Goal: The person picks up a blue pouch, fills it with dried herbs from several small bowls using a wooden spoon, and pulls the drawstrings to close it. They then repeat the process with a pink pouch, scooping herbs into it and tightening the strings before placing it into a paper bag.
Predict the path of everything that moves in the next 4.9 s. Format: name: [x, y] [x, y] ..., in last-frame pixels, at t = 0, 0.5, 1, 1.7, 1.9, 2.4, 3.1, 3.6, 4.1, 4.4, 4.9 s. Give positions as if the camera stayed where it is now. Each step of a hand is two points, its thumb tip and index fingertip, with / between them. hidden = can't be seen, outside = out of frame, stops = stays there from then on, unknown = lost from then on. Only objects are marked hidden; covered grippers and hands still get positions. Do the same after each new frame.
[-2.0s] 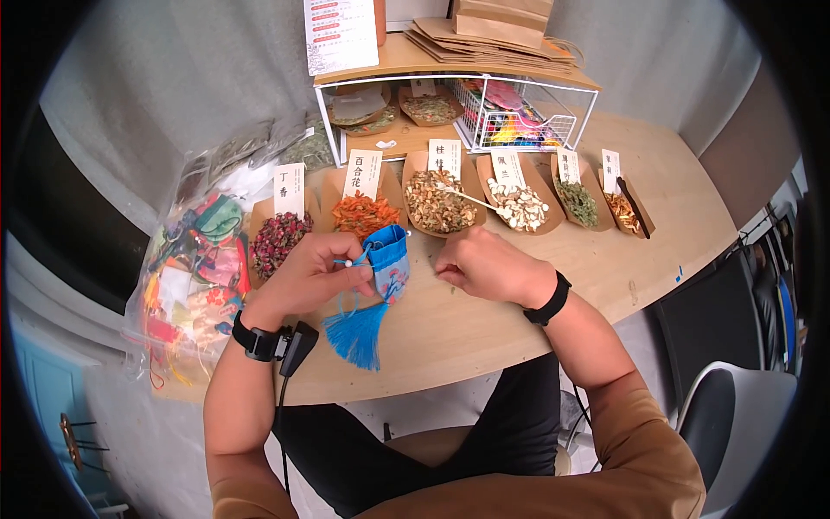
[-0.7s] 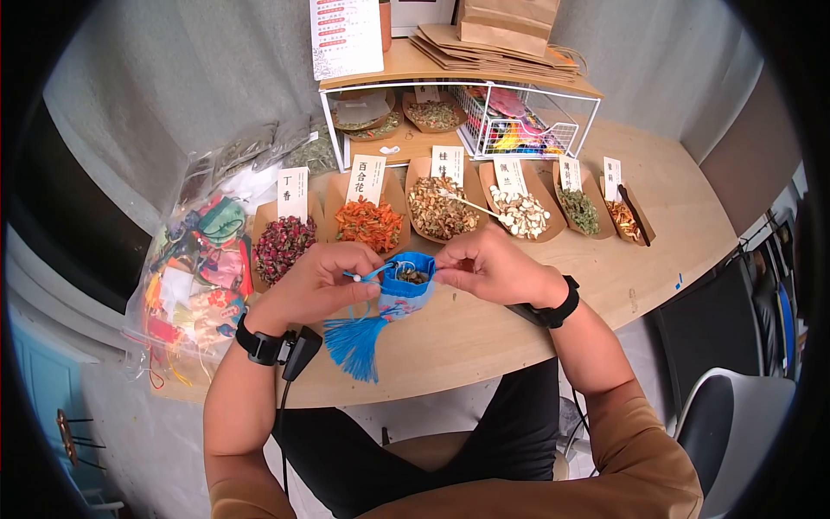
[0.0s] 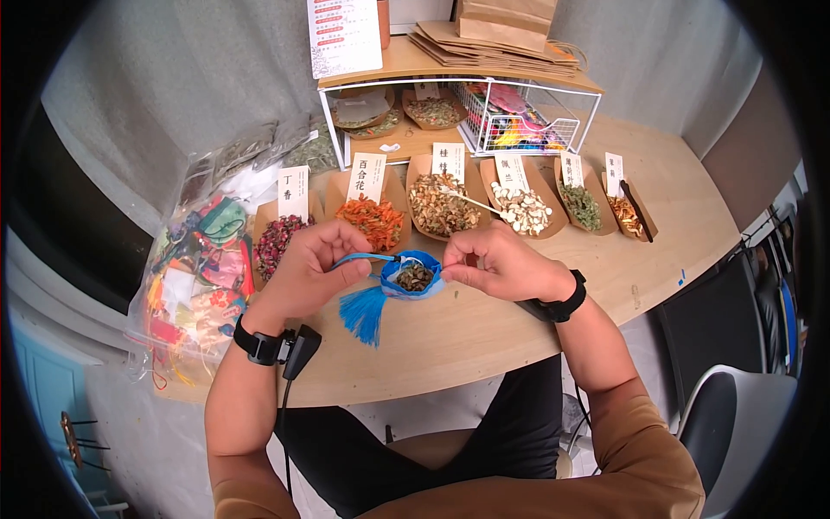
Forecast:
blue drawstring pouch with tassel: [411, 278] [410, 296] [413, 287] [419, 280] [423, 278] [424, 275] [427, 273] [430, 265] [424, 270] [423, 278] [420, 282]
left hand: [368, 265]/[366, 250] [373, 261]/[374, 240] [386, 307]/[381, 294] [372, 271]/[370, 297] [367, 270]/[370, 295] [370, 270]/[367, 297] [355, 263]/[340, 293] [348, 249]/[334, 286] [344, 266]/[325, 299] [344, 275]/[332, 311] [330, 286]/[329, 322]
right hand: [449, 274]/[455, 271] [447, 284]/[453, 280] [451, 286]/[459, 283] [469, 272]/[490, 273] [477, 266]/[499, 268] [477, 263]/[508, 267] [489, 262]/[522, 262] [491, 251]/[516, 263] [496, 251]/[519, 265] [490, 244]/[515, 259] [490, 249]/[525, 263]

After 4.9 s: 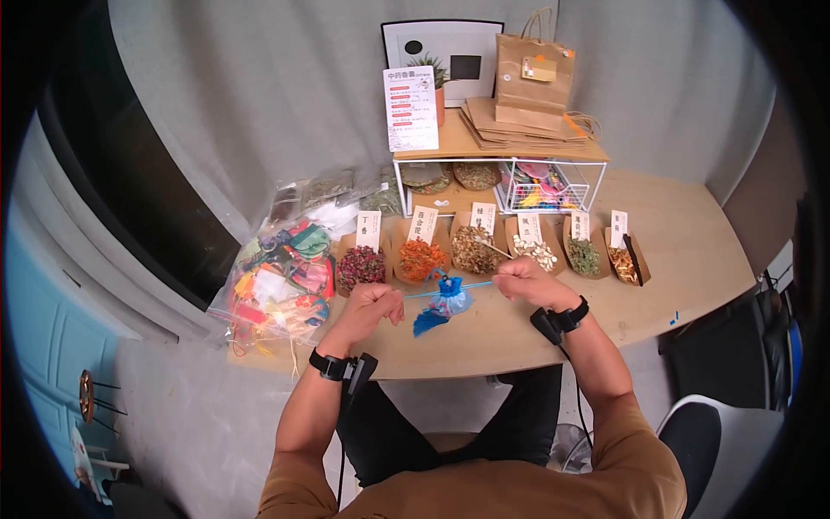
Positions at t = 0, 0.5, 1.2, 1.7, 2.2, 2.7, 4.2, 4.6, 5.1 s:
blue drawstring pouch with tassel: [450, 297] [449, 310] [450, 311] [444, 313] [448, 316] [450, 316] [454, 312] [461, 327] [451, 315]
left hand: [397, 293]/[393, 315] [397, 295]/[395, 319] [397, 301]/[391, 326] [390, 303]/[389, 327] [386, 302]/[384, 325] [391, 294]/[388, 315] [446, 290]/[450, 299] [453, 290]/[454, 300] [450, 295]/[444, 294]
right hand: [494, 282]/[515, 293] [491, 286]/[510, 303] [498, 293]/[514, 312] [494, 293]/[506, 311] [503, 286]/[501, 300] [506, 284]/[507, 302] [457, 307]/[455, 302] [465, 300]/[467, 306] [461, 298]/[457, 297]

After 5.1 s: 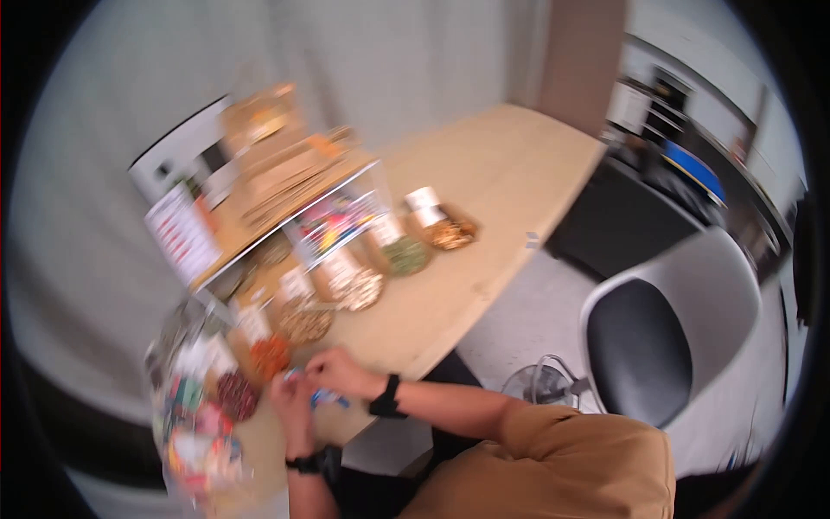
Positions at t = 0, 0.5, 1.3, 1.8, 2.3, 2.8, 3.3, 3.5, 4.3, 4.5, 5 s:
left hand: [303, 376]/[299, 377] [311, 382]/[300, 375] [311, 379]/[306, 379] [307, 380]/[303, 374] [305, 386]/[302, 389] [304, 387]/[300, 385] [303, 390]/[301, 387] [297, 396]/[298, 394] [306, 398]/[314, 390] [305, 399]/[311, 391] [303, 402]/[307, 397]
right hand: [311, 374]/[308, 374] [308, 369]/[306, 372] [307, 367]/[307, 370] [308, 371]/[309, 375] [316, 360]/[316, 366] [313, 361]/[312, 367] [318, 357]/[317, 363] [317, 351]/[318, 360] [317, 347]/[317, 357] [321, 346]/[319, 356] [329, 340]/[325, 348]

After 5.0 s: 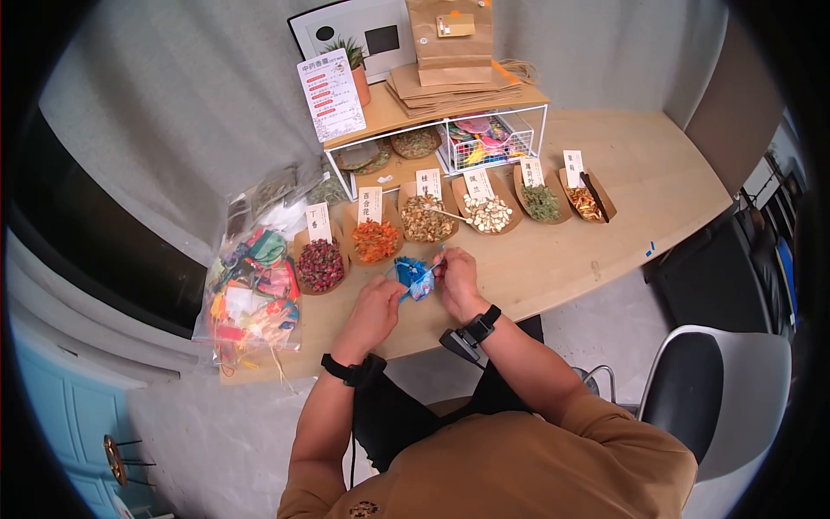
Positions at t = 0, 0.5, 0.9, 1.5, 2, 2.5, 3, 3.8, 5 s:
blue drawstring pouch with tassel: [416, 278] [420, 276] [419, 275] [424, 283] [415, 288] [419, 296] [421, 309] [418, 319] [416, 303]
left hand: [396, 295]/[403, 292] [398, 293]/[403, 289] [422, 291]/[410, 282] [421, 291]/[414, 284] [406, 281]/[401, 287] [426, 291]/[406, 299] [423, 304]/[409, 301] [426, 300]/[402, 304] [420, 324]/[415, 290]
right hand: [446, 248]/[440, 254] [454, 251]/[446, 258] [446, 260]/[439, 269] [452, 258]/[446, 267] [448, 262]/[445, 271] [452, 259]/[463, 274] [428, 312]/[425, 307] [422, 325]/[428, 319] [419, 315]/[421, 310]

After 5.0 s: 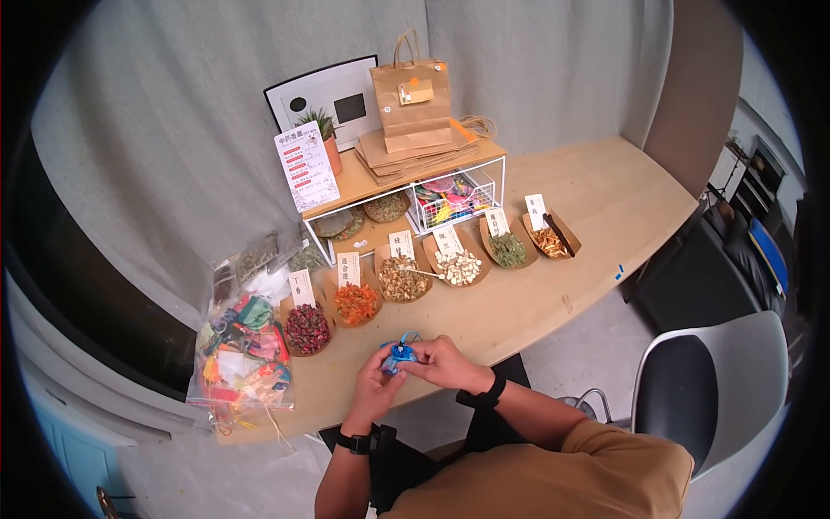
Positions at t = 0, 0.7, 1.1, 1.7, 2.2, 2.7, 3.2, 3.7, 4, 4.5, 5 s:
blue drawstring pouch with tassel: [399, 357] [415, 361] [477, 310] [477, 1] [423, 56] hidden hidden hidden hidden hidden hidden
left hand: [406, 375]/[397, 345] [405, 380]/[401, 366] [373, 377]/[369, 377] [370, 378]/[366, 380] [365, 378]/[363, 379] [365, 377]/[362, 380] [366, 378]/[364, 380] [368, 378]/[364, 380] [369, 378]/[366, 380] [369, 378]/[366, 380] [293, 404]/[292, 407]
right hand: [403, 367]/[405, 363] [424, 357]/[433, 346] [481, 305]/[486, 303] outside/[490, 1] [427, 51]/[432, 48] [425, 61]/[423, 58] [418, 50]/[413, 41] [626, 508]/[642, 516] outside unknown

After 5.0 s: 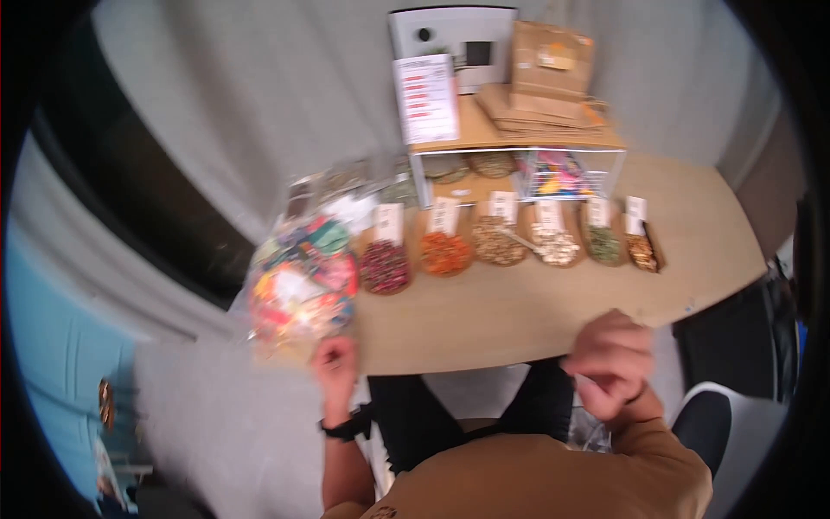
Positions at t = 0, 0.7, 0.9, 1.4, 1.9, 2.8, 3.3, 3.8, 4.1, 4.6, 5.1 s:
pink drawstring pouch: [555, 158] [555, 158] [551, 158] [550, 161] [579, 176] [499, 350] [487, 359] [481, 361] [480, 368] [497, 371] [491, 375]
left hand: [352, 344]/[350, 347] [408, 331]/[403, 337] [405, 332]/[400, 337] [405, 331]/[399, 337] [404, 331]/[400, 335] [467, 350]/[470, 346] [477, 359]/[473, 357] [475, 369]/[464, 368] [466, 373]/[461, 366] [490, 411]/[490, 395] [494, 395]/[492, 389]
right hand: [578, 376]/[573, 369] [576, 177]/[570, 168] [558, 169]/[555, 167] [553, 169]/[556, 168] [596, 181]/[592, 167] [524, 342]/[526, 335] [506, 345]/[503, 338] [485, 374]/[495, 365] [493, 380]/[506, 382] [498, 376]/[512, 379] [493, 401]/[484, 350]

